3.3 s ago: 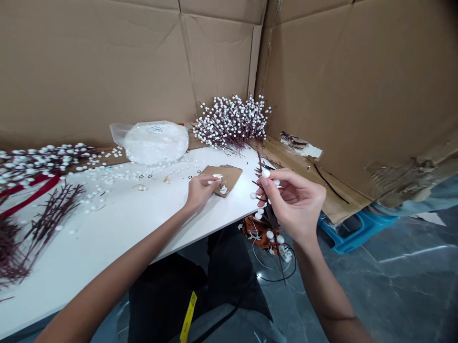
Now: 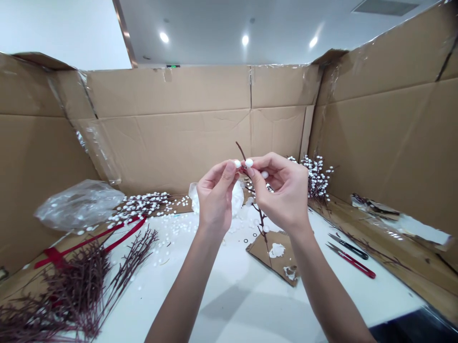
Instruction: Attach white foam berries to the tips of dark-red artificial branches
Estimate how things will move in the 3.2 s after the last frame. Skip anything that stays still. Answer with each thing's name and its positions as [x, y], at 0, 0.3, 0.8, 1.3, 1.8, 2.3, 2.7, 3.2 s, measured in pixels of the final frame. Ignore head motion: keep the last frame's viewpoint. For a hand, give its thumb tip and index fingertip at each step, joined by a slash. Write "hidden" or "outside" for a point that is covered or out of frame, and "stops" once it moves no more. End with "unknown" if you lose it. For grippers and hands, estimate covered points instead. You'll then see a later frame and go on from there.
dark-red branch with white berries: [258, 198] [259, 199] [257, 199] [255, 200] [253, 196] [253, 193] [253, 191] [236, 197]
white foam berry: [237, 164] [238, 164] [239, 165] [241, 167] [239, 166] [241, 167] [242, 167] [223, 161]
left hand: [234, 163]/[237, 166] [235, 164]/[237, 165] [240, 166]/[240, 164] [241, 166]/[241, 167] [238, 167]/[240, 166] [240, 167]/[241, 167] [243, 167]/[245, 169] [223, 160]/[222, 161]
right hand: [249, 174]/[246, 173] [249, 173]/[245, 172] [250, 173]/[244, 171] [252, 173]/[244, 174] [244, 170]/[242, 169] [246, 171]/[245, 171] [250, 172]/[245, 172] [238, 180]/[243, 167]

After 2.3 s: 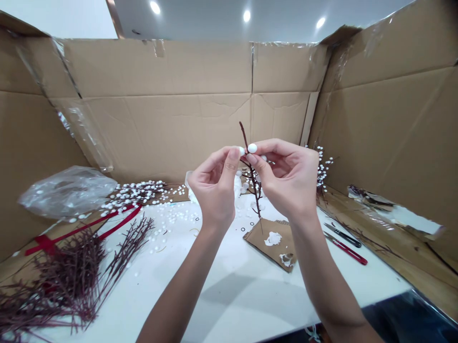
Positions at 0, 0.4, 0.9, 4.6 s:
dark-red branch with white berries: [254, 181] [254, 179] [234, 185] hidden
white foam berry: [241, 152] [243, 152] [221, 146] hidden
left hand: [241, 151]/[242, 151] [244, 151]/[246, 154] [221, 143]/[220, 145] [105, 252]/[104, 257]
right hand: [247, 156]/[245, 156] [250, 158]/[246, 158] [238, 166]/[243, 153] outside

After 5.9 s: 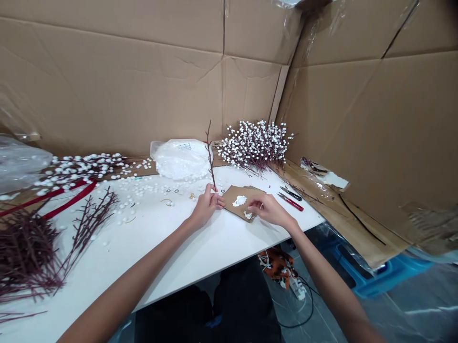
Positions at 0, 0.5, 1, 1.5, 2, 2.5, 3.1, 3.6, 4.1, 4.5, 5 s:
small cardboard glue applicator: [250, 212] [253, 191] [208, 167] [208, 175] [201, 183] [201, 178] [208, 171] [215, 164] [208, 168] [210, 165] [218, 161]
dark-red branch with bare tips: [211, 160] [209, 160] [185, 177] [191, 176] [191, 175] [197, 173] [198, 173] [198, 171] [201, 170] [203, 169] [204, 169]
left hand: [220, 194]/[217, 194] [220, 193]/[216, 193] [200, 205]/[197, 205] [202, 206]/[199, 206] [204, 205]/[200, 207] [206, 207]/[202, 208] stops
right hand: [249, 209]/[247, 211] [255, 188]/[256, 191] [212, 164]/[211, 166] [211, 175]/[211, 177] [205, 184]/[203, 187] [208, 182]/[204, 182] [215, 176]/[212, 175] [220, 169]/[217, 168] [216, 174]/[212, 171] [218, 173]/[215, 168] [223, 168]/[221, 163]

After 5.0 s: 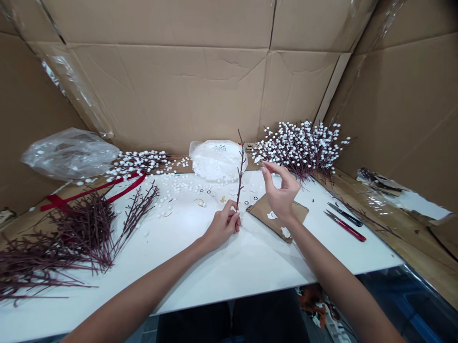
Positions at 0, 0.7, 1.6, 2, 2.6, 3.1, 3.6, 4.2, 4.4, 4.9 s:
small cardboard glue applicator: [260, 163] [254, 166] [266, 159] [271, 155] [271, 155] [267, 157] [283, 150] [285, 149] [283, 149] [308, 140]
dark-red branch with bare tips: [240, 170] [243, 171] [249, 171] [248, 172] [249, 172] [250, 173] [256, 176] [257, 179] [257, 180] [248, 174]
right hand: [265, 171]/[263, 165] [260, 171]/[257, 168] [270, 167]/[269, 163] [275, 161]/[275, 157] [275, 160]/[274, 157] [273, 163]/[271, 158] [287, 157]/[285, 151] [289, 158]/[289, 152] [287, 157]/[285, 153] [312, 150]/[311, 144]

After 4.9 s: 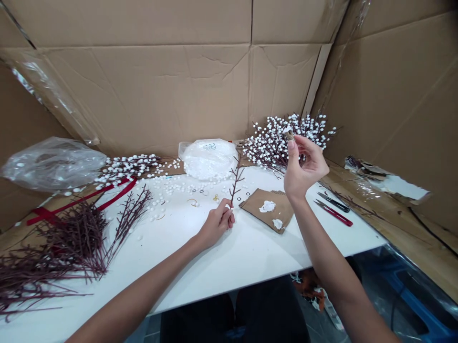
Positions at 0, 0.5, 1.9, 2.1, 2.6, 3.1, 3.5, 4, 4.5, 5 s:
small cardboard glue applicator: [289, 134] [277, 202] hidden hidden hidden hidden hidden hidden hidden hidden
dark-red branch with bare tips: [237, 171] [232, 171] [167, 141] [151, 108] [185, 27] outside outside outside [169, 3] [178, 3]
white foam berry: hidden hidden hidden hidden hidden hidden hidden [209, 100] [215, 104] [218, 105]
left hand: [231, 211]/[233, 211] [232, 209]/[232, 207] [203, 224]/[205, 223] [204, 217]/[207, 212] [168, 181]/[170, 186] [172, 189]/[170, 186] [183, 149]/[185, 151] [205, 97]/[210, 103] [214, 103]/[214, 107] [218, 102]/[217, 106]
right hand: [293, 144]/[292, 138] [277, 204]/[278, 208] [185, 196]/[180, 194] [169, 195]/[175, 197] [204, 119]/[210, 123] [202, 112]/[207, 115] [216, 99]/[219, 106] [222, 100]/[227, 109] [227, 110]/[227, 115] [230, 108]/[229, 114]

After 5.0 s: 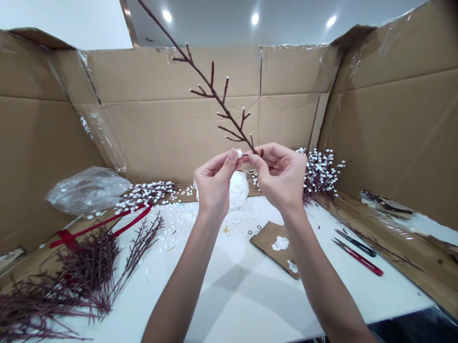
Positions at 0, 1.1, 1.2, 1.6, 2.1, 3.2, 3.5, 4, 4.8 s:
dark-red branch with bare tips: [217, 96] [217, 96] [216, 97] [217, 100] [242, 89] [236, 118] [230, 129] [217, 127] [225, 110]
white foam berry: [239, 153] [240, 153] [241, 153] [240, 153] [250, 145] [260, 150] [253, 155] [251, 158] [261, 150]
left hand: [239, 152]/[238, 154] [239, 153]/[240, 154] [239, 154]/[239, 154] [239, 154]/[239, 154] [214, 146]/[223, 152] [192, 142]/[197, 152] [194, 189]/[194, 191] [194, 220]/[194, 219] [236, 148]/[237, 152]
right hand: [249, 156]/[248, 160] [247, 156]/[246, 159] [248, 156]/[246, 158] [243, 156]/[244, 159] [242, 157]/[242, 149] [248, 153]/[248, 158] [242, 159]/[243, 161] [241, 160]/[241, 166] [253, 152]/[249, 154]

